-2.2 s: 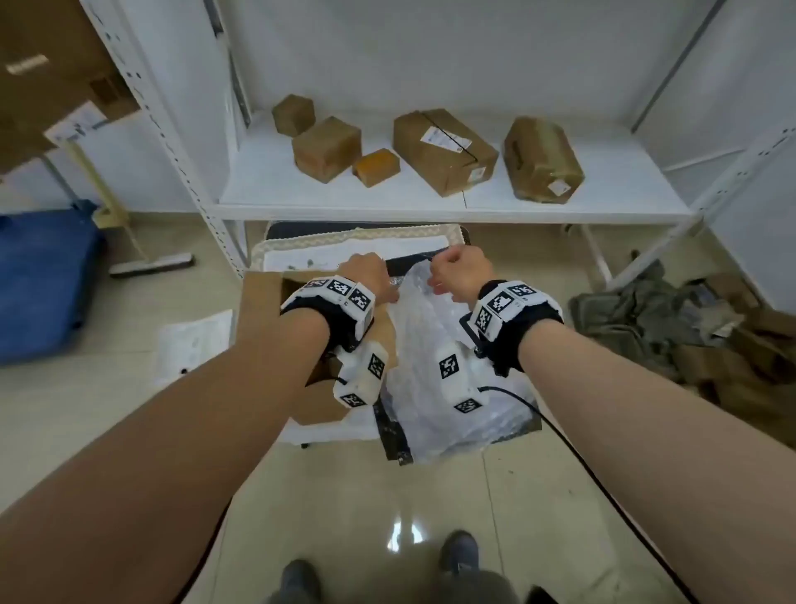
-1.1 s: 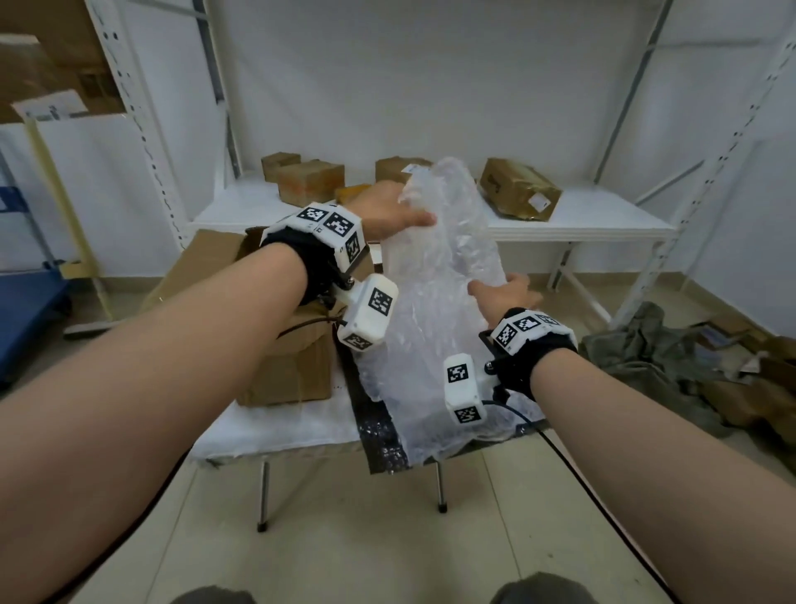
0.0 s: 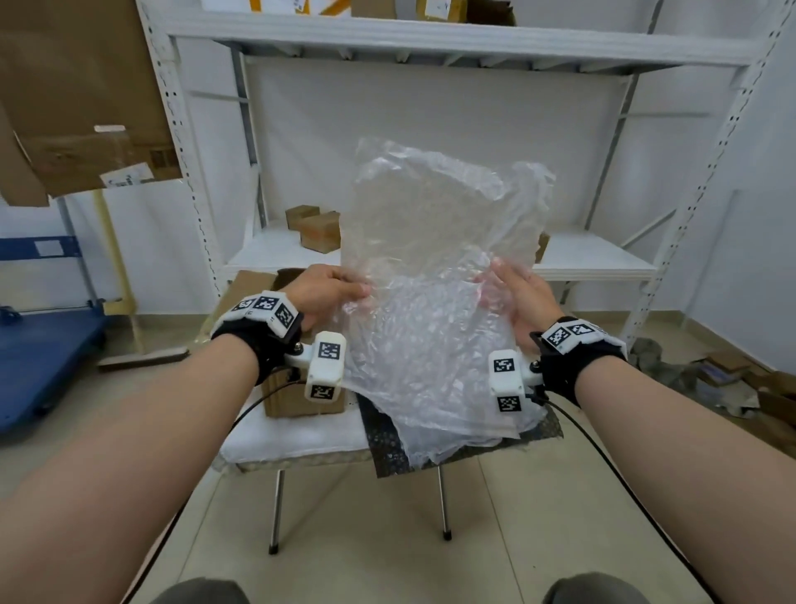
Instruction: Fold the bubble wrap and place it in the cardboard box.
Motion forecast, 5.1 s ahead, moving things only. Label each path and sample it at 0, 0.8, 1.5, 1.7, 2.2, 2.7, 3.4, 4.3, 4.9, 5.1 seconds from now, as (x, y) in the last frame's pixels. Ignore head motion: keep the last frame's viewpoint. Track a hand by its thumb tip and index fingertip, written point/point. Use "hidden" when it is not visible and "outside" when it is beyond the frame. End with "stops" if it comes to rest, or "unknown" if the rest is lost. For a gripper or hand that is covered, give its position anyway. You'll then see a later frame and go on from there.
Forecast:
clear crumpled bubble wrap sheet: (433, 286) (406, 311) (399, 357) (387, 358) (390, 340) (383, 339) (383, 340) (407, 337) (413, 367) (423, 358)
left hand: (367, 295)/(371, 291) (335, 327)/(345, 325) (336, 318)/(316, 284) (322, 312)/(306, 284) (275, 276)/(314, 285) (352, 321)/(349, 312) (348, 359)/(366, 321) (370, 334)/(382, 318) (379, 320)/(386, 329) (398, 328)/(387, 320)
right hand: (490, 264)/(487, 263) (473, 333)/(458, 317) (485, 312)/(440, 323) (471, 320)/(438, 333) (462, 343)/(470, 311) (432, 355)/(449, 321) (420, 344)/(410, 348) (444, 340)/(439, 320) (461, 328)/(442, 330) (469, 338)/(466, 313)

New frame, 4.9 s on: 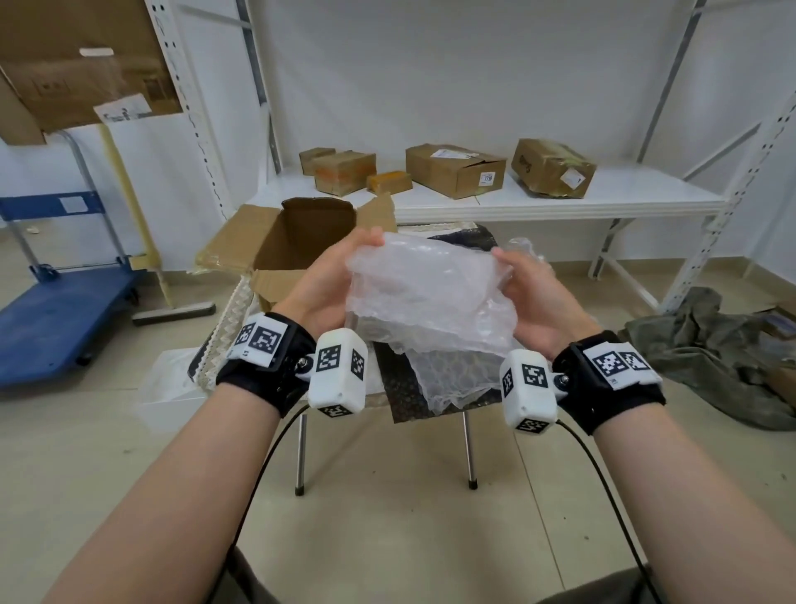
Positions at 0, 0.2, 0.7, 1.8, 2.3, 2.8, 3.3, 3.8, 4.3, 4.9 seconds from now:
clear crumpled bubble wrap sheet: (430, 293) (461, 280) (467, 257) (390, 125) (320, 145) (307, 175) (310, 191) (298, 181) (307, 192) (319, 173)
left hand: (389, 237)/(399, 250) (412, 247)/(402, 245) (416, 250)/(400, 217) (370, 188)/(371, 183) (329, 266)/(313, 264) (315, 270)/(317, 271) (311, 261)/(302, 261) (307, 272)/(315, 253) (305, 266)/(314, 251) (280, 211)/(303, 211)
right hand: (490, 249)/(467, 254) (500, 262)/(497, 233) (468, 262)/(456, 258) (439, 236)/(436, 212) (408, 204)/(398, 207) (379, 225)/(372, 224) (339, 255)/(368, 229) (346, 245)/(362, 232) (369, 260)/(378, 262) (362, 249)/(385, 256)

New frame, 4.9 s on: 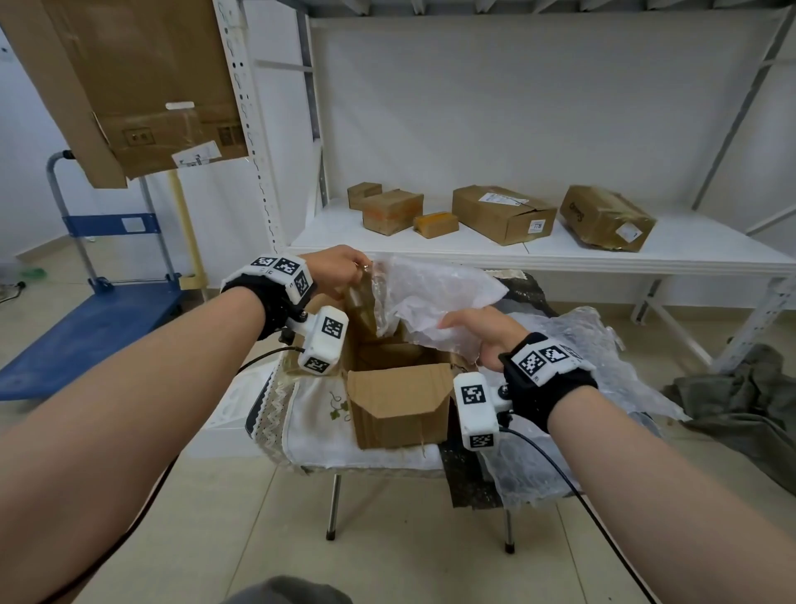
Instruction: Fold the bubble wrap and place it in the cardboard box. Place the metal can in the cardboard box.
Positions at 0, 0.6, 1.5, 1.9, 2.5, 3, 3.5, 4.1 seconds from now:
clear crumpled bubble wrap sheet: (429, 299) (413, 319) (372, 344) (370, 351) stops
gold-colored can: (362, 303) (367, 290) (373, 284) (378, 267) (403, 316) (396, 332) (397, 329) (386, 342)
left hand: (350, 280)/(372, 279) (373, 251)/(377, 261) (366, 239)/(378, 259) (373, 224)/(382, 242) (377, 321)/(361, 314) (352, 339)/(369, 329) (360, 318)/(369, 317) (354, 315)/(380, 313)
right hand: (431, 324)/(448, 326) (441, 284)/(432, 277) (404, 341)/(395, 336) (381, 276)/(398, 280) (370, 317)/(417, 296) (372, 333)/(420, 303) (371, 330)/(414, 310) (366, 339)/(395, 329)

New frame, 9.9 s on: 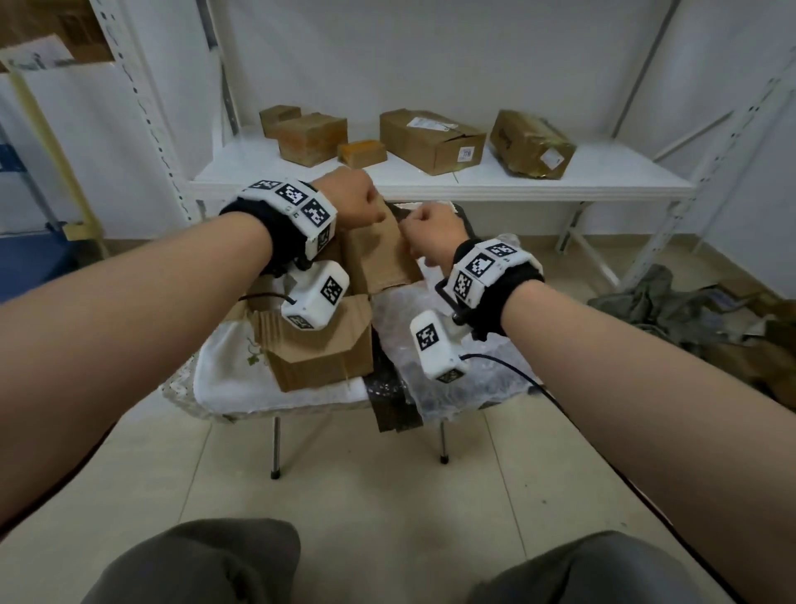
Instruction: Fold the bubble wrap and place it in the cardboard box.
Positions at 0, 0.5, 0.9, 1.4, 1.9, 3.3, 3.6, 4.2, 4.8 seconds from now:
clear bubble wrap sheet: (454, 330) (466, 310) (463, 307) (505, 295) (545, 297) (569, 300) (563, 280) (559, 281) (582, 275)
left hand: (383, 213)/(364, 221) (440, 275)/(423, 276) (443, 279)/(427, 282) (474, 257)/(429, 228) (493, 273)/(466, 261) (494, 261)/(486, 214) (500, 249)/(481, 213) (485, 197)/(487, 231) (505, 237)/(513, 245)
right hand: (405, 228)/(402, 234) (511, 297)/(518, 299) (490, 291)/(485, 287) (575, 262)/(573, 238) (616, 259)/(670, 226) (663, 272)/(628, 281) (619, 286)/(591, 279) (621, 282)/(600, 283) (627, 271)/(593, 270)

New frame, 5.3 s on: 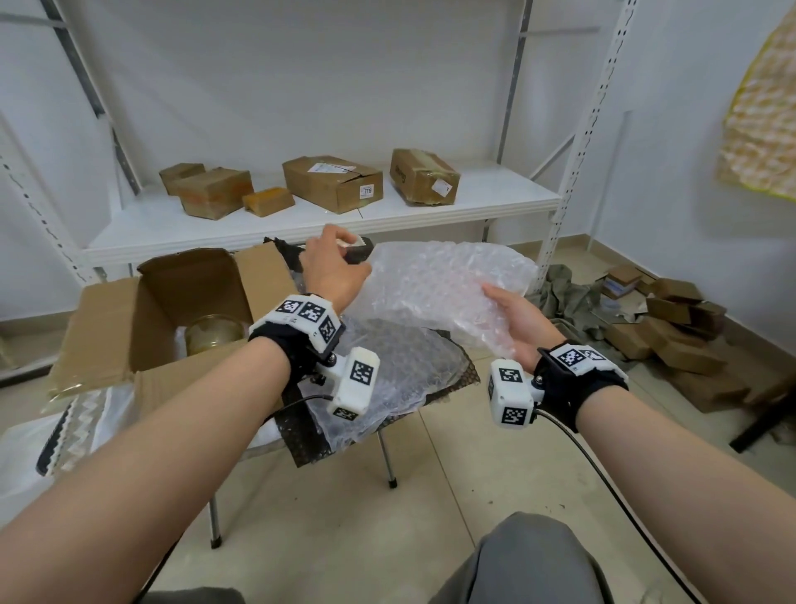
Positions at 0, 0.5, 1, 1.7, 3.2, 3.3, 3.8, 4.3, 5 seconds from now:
clear bubble wrap sheet: (438, 286) (440, 305) (430, 321) (430, 318) (445, 242) (444, 240) (394, 208) (253, 222) (186, 295)
left hand: (370, 264)/(356, 243) (452, 282)/(440, 287) (429, 290)/(421, 266) (417, 294)/(405, 290) (419, 253)/(413, 264) (427, 259)/(418, 270) (356, 239)/(346, 227) (218, 264)/(216, 258) (178, 325)/(182, 307)
right hand: (479, 290)/(457, 289) (444, 291)/(428, 298) (427, 307)/(422, 302) (437, 300)/(436, 290) (433, 263)/(437, 258) (430, 263)/(434, 260) (423, 209)/(425, 212) (290, 231)/(302, 222) (214, 299)/(218, 288)

